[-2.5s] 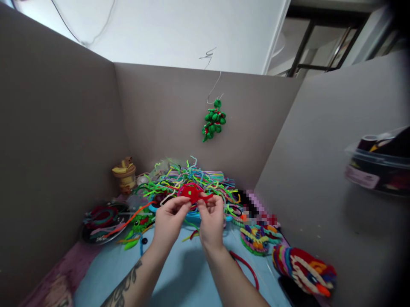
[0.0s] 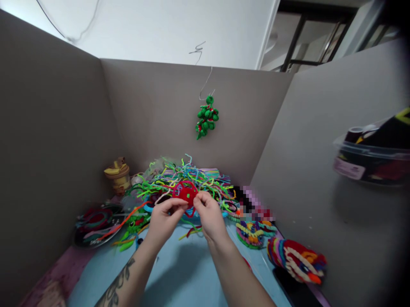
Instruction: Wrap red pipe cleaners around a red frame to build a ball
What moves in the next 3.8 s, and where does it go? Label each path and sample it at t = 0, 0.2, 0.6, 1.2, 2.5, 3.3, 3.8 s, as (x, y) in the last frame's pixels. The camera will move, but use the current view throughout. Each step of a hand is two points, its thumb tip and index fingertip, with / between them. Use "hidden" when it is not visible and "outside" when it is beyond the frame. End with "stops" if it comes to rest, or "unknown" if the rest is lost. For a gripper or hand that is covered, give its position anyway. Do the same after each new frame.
red woven pipe-cleaner ball: (186, 195) (186, 193) (180, 190) (178, 194) (185, 195) (193, 190) (190, 191)
left hand: (186, 207)/(188, 206) (185, 205)/(184, 205) (180, 201)/(178, 200) (178, 198)/(175, 197) (182, 203)/(179, 203) (178, 197)/(174, 191) (190, 203)/(191, 200)
right hand: (194, 197)/(194, 205) (194, 196)/(193, 203) (179, 206)/(185, 204) (217, 197)/(227, 186) (192, 202)/(198, 199) (201, 191)/(199, 196) (197, 194)/(195, 196)

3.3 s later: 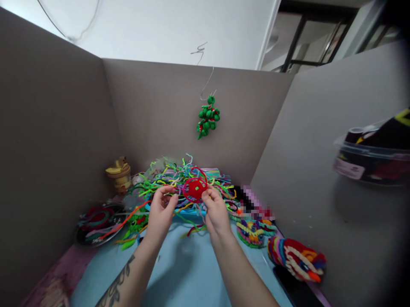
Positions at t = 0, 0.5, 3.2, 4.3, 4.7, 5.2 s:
red woven pipe-cleaner ball: (195, 189) (191, 190) hidden (187, 203) (193, 211) (189, 204)
left hand: (180, 196)/(176, 190) (192, 202)/(193, 199) (183, 199)/(174, 192) (190, 208)/(187, 195) (193, 216)/(191, 202) (191, 211)/(189, 197)

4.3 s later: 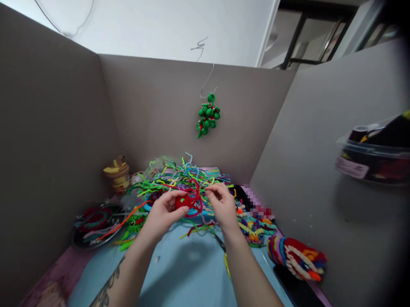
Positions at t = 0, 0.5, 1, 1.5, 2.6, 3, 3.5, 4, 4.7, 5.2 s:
red woven pipe-cleaner ball: (186, 203) (193, 210) (188, 204) (187, 195) (186, 198) (182, 209) (193, 193) (184, 193) stops
left hand: (190, 208)/(187, 194) (192, 216)/(191, 201) (190, 211)/(188, 197) (185, 204)/(180, 184) (177, 192)/(181, 190) (183, 200)/(183, 203) (187, 201)/(184, 190) (180, 195)/(173, 186) (177, 195)/(173, 190) (178, 194)/(173, 190)
right hand: (206, 190)/(204, 190) (204, 193)/(198, 192) (205, 191)/(202, 185) (190, 202)/(188, 195) (194, 199)/(195, 205) (188, 211)/(187, 217) (199, 190)/(200, 195) (200, 192)/(205, 185) (201, 201)/(193, 198) (192, 200)/(188, 198)

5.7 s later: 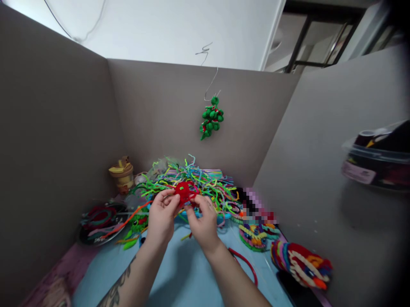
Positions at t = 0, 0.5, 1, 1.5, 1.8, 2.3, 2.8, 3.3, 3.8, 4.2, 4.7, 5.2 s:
red woven pipe-cleaner ball: (186, 193) (186, 192) (188, 193) (187, 191) (191, 193) (189, 191) (187, 191) (189, 192) (181, 189) (173, 188) (181, 191) (186, 192)
left hand: (181, 195)/(174, 192) (181, 196)/(175, 196) (183, 197)/(179, 189) (185, 199)/(180, 188) (195, 208)/(187, 189) (191, 203)/(185, 199) (190, 204)/(184, 202) (192, 204)/(184, 201) (180, 197)/(173, 194) (175, 194)/(168, 191) (177, 194)/(173, 190) (183, 199)/(179, 192)
right hand: (187, 205)/(188, 203) (188, 205)/(188, 203) (181, 212)/(177, 215) (191, 204)/(192, 204) (198, 199)/(198, 202) (197, 200)/(194, 199) (195, 202)/(192, 200) (195, 201)/(194, 202) (190, 216)/(182, 205) (185, 213)/(182, 219) (198, 199)/(196, 196) (191, 201)/(192, 196)

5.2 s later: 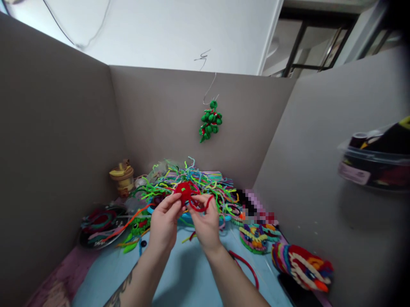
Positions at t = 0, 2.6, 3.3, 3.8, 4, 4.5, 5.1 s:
left hand: (183, 201)/(179, 195) (183, 198)/(175, 191) (181, 197)/(172, 190) (184, 198)/(176, 192) stops

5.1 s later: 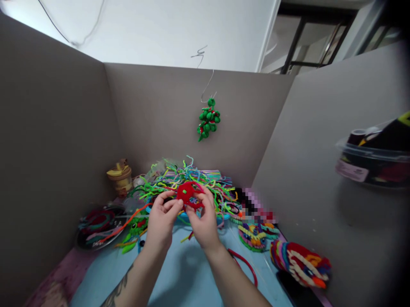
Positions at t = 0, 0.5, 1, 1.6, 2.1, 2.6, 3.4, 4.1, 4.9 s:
red woven pipe-cleaner ball: (190, 195) (185, 192) (183, 193) (185, 194) (187, 194) (187, 194) (179, 194) (187, 194) (187, 198)
left hand: (183, 200)/(173, 193) (180, 198)/(171, 194) (181, 199)/(172, 194) (186, 203)/(177, 198) (187, 203)/(177, 198) (184, 201)/(175, 195) (176, 196)/(164, 195) (186, 203)/(173, 199) (188, 204)/(177, 201)
right hand: (188, 205)/(191, 195) (189, 206)/(191, 211) (181, 215)/(183, 217) (193, 202)/(191, 202) (193, 201)/(191, 202) (195, 198)/(192, 202) (202, 198)/(205, 187) (192, 198)/(188, 203) (196, 198)/(198, 195)

